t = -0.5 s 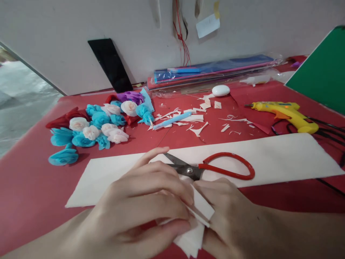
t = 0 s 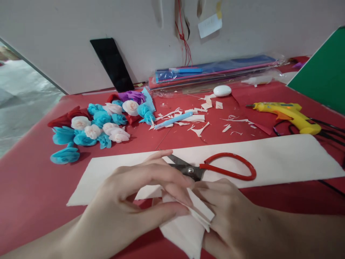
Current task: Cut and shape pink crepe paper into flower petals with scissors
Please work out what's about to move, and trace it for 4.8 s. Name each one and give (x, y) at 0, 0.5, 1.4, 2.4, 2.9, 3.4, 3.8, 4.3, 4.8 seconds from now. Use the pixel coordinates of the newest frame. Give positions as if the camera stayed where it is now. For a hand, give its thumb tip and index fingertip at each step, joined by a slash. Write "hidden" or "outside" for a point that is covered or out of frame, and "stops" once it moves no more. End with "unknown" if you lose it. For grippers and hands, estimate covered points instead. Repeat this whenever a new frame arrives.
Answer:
folded pink crepe paper petals: (188, 219) (188, 219) (184, 197) (180, 200) (181, 199) (169, 227) (170, 225) (170, 223) (172, 221)
left hand: (186, 203)/(194, 195) (192, 214)/(197, 208) (186, 252)/(189, 160) (176, 179)/(183, 161) (184, 202)/(165, 223) (181, 208)/(161, 234) (183, 201)/(154, 236) (181, 200)/(160, 234) (180, 198)/(163, 225)
right hand: (185, 229)/(184, 226) (183, 228)/(178, 222) (193, 216)/(187, 230) (195, 183)/(186, 191) (187, 201)/(181, 206) (188, 201)/(177, 209) (197, 196)/(177, 206) (198, 198)/(177, 209) (189, 193)/(175, 204)

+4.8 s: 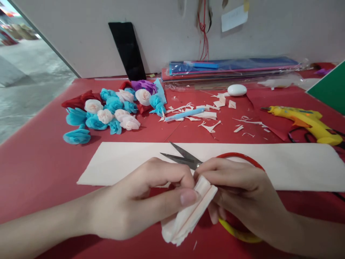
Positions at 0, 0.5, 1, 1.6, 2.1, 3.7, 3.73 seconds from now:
folded pink crepe paper petals: (189, 211) (191, 209) (199, 200) (201, 191) stops
left hand: (198, 190)/(178, 214) (199, 189)/(176, 210) (197, 195)/(196, 208) (196, 182)/(193, 188) (197, 176)/(189, 190) (187, 167)/(199, 178) (189, 169)/(200, 178)
right hand: (204, 187)/(193, 195) (205, 187)/(194, 194) (206, 182)/(195, 188) (208, 177)/(201, 182) (205, 176)/(199, 184) (209, 180)/(204, 193) (209, 179)/(204, 192)

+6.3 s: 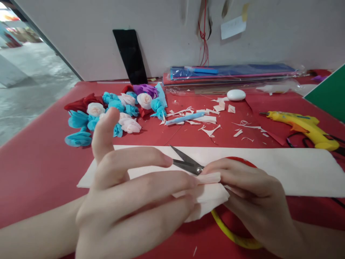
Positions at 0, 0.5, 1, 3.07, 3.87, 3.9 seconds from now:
folded pink crepe paper petals: (205, 194) (202, 195) (200, 186) (196, 129) (167, 151) (167, 151)
right hand: (210, 184)/(199, 188) (211, 184)/(199, 192) (211, 183)/(200, 192) (208, 132)/(214, 140) (186, 117)/(186, 114) (185, 118)/(185, 115)

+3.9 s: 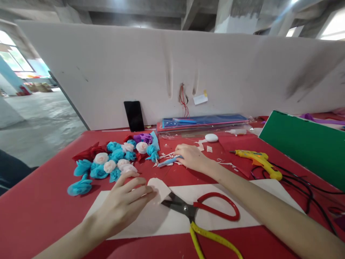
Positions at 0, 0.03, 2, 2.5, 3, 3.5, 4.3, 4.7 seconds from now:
folded pink crepe paper petals: (158, 191) (158, 191) (158, 171) stops
light blue pen-like stick: (170, 161) (170, 161) (163, 165) stops
left hand: (149, 193)/(156, 196) (149, 192)/(155, 195) (153, 172)/(156, 178) (153, 173)/(156, 176) (161, 199)/(170, 202) (163, 194)/(167, 183) (165, 195)/(169, 182) (169, 190)/(173, 181)
right hand: (173, 159)/(174, 156) (173, 160)/(173, 157) (163, 166)/(163, 162) (163, 165)/(162, 162) (177, 161)/(177, 160) (170, 160)/(168, 157) (167, 163)/(167, 160) (174, 156)/(172, 154)

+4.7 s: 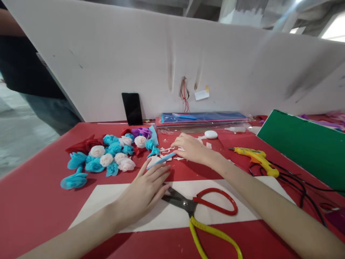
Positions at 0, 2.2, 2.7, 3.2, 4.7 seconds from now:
scissors with red and yellow handles: (193, 207) (210, 196) (261, 158) (247, 168) (240, 179)
long pale pink crepe paper strip: (190, 196) (185, 205) (165, 228) outside (118, 245)
left hand: (169, 185)/(173, 176) (146, 224)/(170, 214) unknown
right hand: (173, 151)/(172, 150) (219, 221)/(206, 187) (254, 168)/(249, 158) (241, 175)/(240, 172) (236, 180)/(227, 170)

